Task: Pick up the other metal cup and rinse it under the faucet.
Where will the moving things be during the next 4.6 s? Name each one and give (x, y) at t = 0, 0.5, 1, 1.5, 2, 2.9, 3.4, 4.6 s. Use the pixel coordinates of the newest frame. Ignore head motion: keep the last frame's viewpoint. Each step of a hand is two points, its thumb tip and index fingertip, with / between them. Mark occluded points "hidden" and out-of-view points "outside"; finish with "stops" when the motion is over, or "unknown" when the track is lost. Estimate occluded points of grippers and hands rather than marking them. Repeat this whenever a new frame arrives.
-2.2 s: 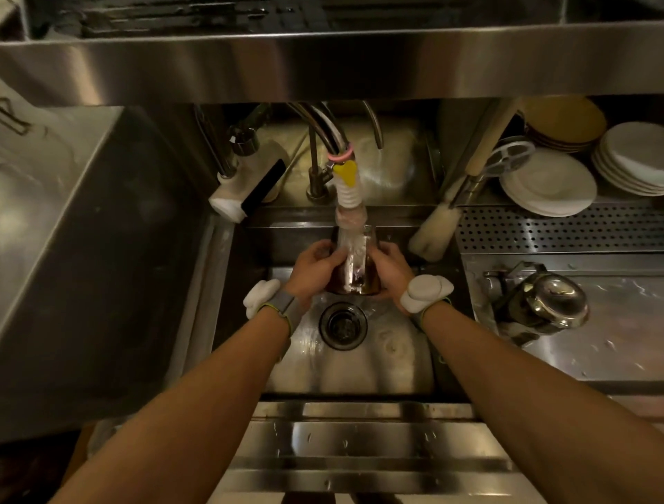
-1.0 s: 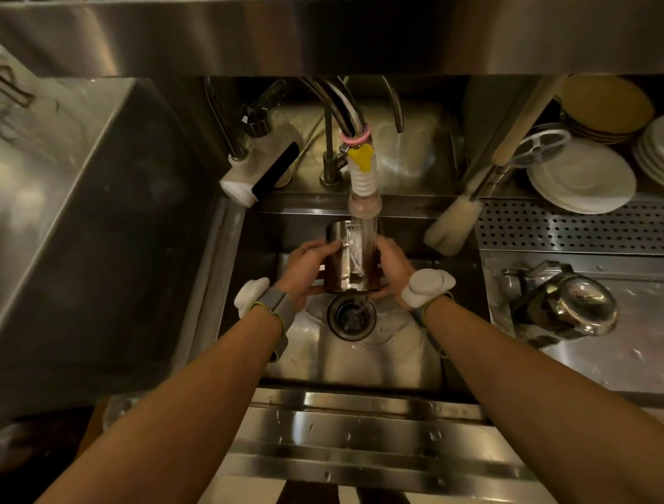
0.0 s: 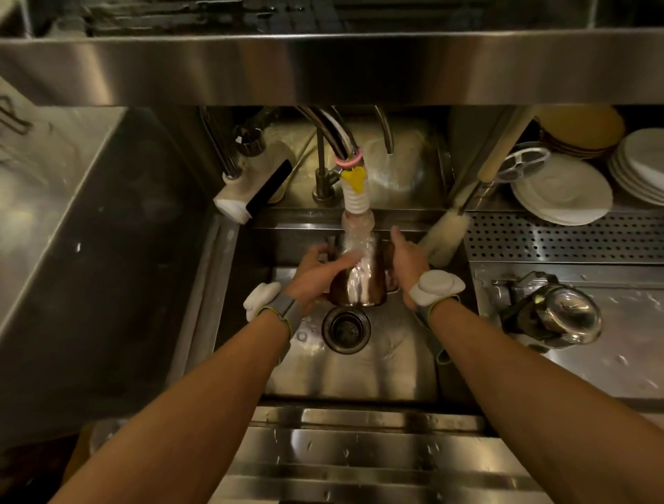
larger steel cup with handle: (358, 270) (353, 270) (368, 269) (347, 253) (354, 281) (365, 245) (358, 252) (353, 265)
left hand: (358, 254)/(336, 248) (301, 239)/(322, 264) (321, 236)/(336, 256) (332, 229)/(346, 243) (340, 263)/(346, 275) (348, 232)/(348, 242) (352, 232)/(361, 238) (332, 237)/(340, 258)
right hand: (394, 227)/(378, 254) (394, 226)/(380, 253) (412, 231)/(395, 251) (380, 221)/(368, 238) (384, 244)/(377, 257) (386, 213)/(378, 230) (389, 210)/(374, 234) (372, 237)/(364, 258)

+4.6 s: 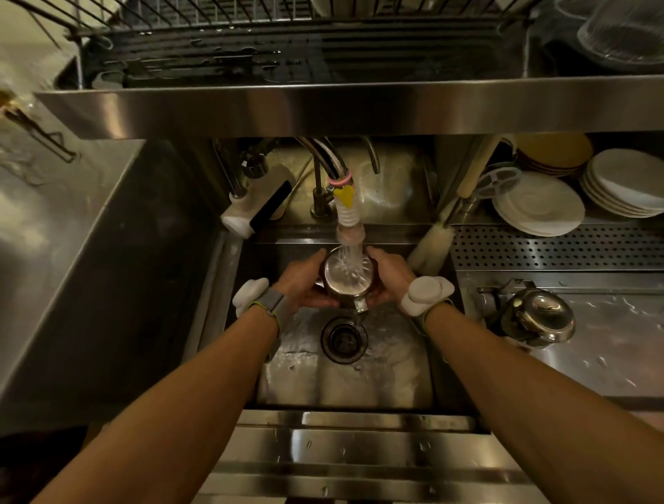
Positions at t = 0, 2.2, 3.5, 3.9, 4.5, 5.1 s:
larger steel cup with handle: (349, 274) (352, 269) (341, 329) (397, 319) outside outside
smaller steel cup with handle: (536, 317) (536, 317) (536, 317) (536, 317) (536, 317) (542, 340)
chrome faucet lever: (259, 153) (256, 159) (265, 166) stops
left hand: (328, 249)/(336, 269) (282, 201)/(286, 171) (322, 281)/(349, 315) (352, 256)/(367, 308) (605, 350)/(573, 276) (566, 370)/(549, 299)
right hand: (365, 248)/(358, 268) (322, 290)/(349, 245) (331, 332)/(346, 295) (368, 330)/(397, 264) outside (657, 348)/(652, 279)

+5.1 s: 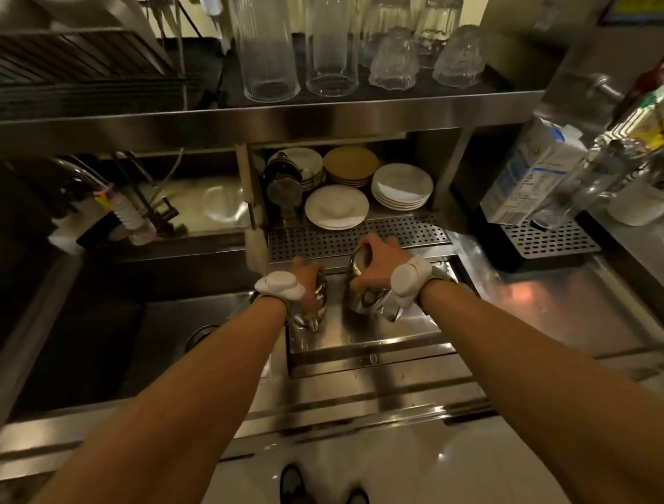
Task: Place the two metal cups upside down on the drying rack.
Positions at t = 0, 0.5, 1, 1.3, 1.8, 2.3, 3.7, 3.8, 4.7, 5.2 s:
larger steel cup with handle: (368, 281) (249, 265) (180, 267) (189, 316) (190, 284) (195, 321) (151, 297) (139, 296) (179, 287) (60, 209)
smaller steel cup with handle: (309, 301) (190, 287) (109, 275) (133, 320) (112, 281) (126, 331) (76, 318) (73, 313) (95, 296) outside
left hand: (316, 319)/(316, 270) (215, 289)/(189, 257) (128, 290)/(110, 254) (140, 341)/(141, 307) (132, 289)/(112, 260) (140, 337)/(138, 309) (84, 320)/(82, 279) (76, 317)/(70, 274) (112, 315)/(94, 274) outside
right hand: (352, 286)/(360, 243) (229, 277)/(242, 229) (161, 288)/(184, 241) (176, 339)/(198, 295) (174, 306)/(196, 264) (178, 329)/(198, 290) (129, 302)/(140, 252) (113, 305)/(122, 251) (165, 316)/(178, 259) (12, 214)/(26, 151)

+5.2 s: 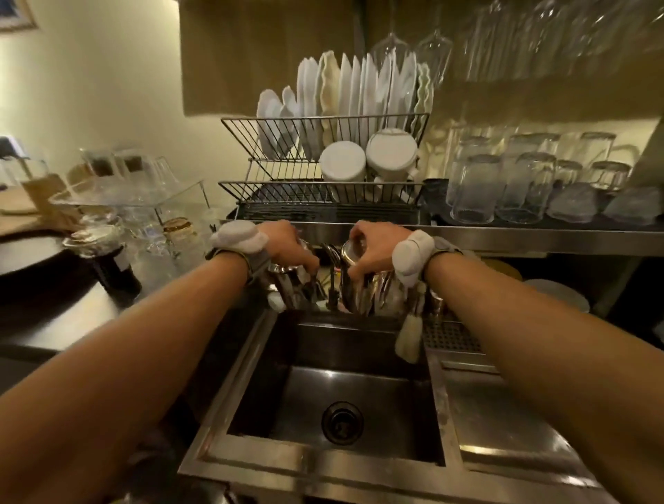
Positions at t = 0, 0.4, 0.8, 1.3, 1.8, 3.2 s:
larger steel cup with handle: (363, 276) (317, 173) (275, 124) (277, 145) (283, 158) (285, 159)
smaller steel cup with handle: (294, 277) (250, 167) (223, 133) (241, 153) (254, 162) (256, 161)
left hand: (317, 267)/(299, 254) (269, 140)/(245, 144) (239, 115)/(214, 120) (262, 148)/(232, 151) (273, 174)/(249, 173) (267, 172)/(259, 142)
right hand: (348, 275)/(350, 241) (289, 168)/(296, 134) (251, 121)/(263, 74) (265, 162)/(273, 114) (274, 173)/(285, 137) (275, 175)/(294, 139)

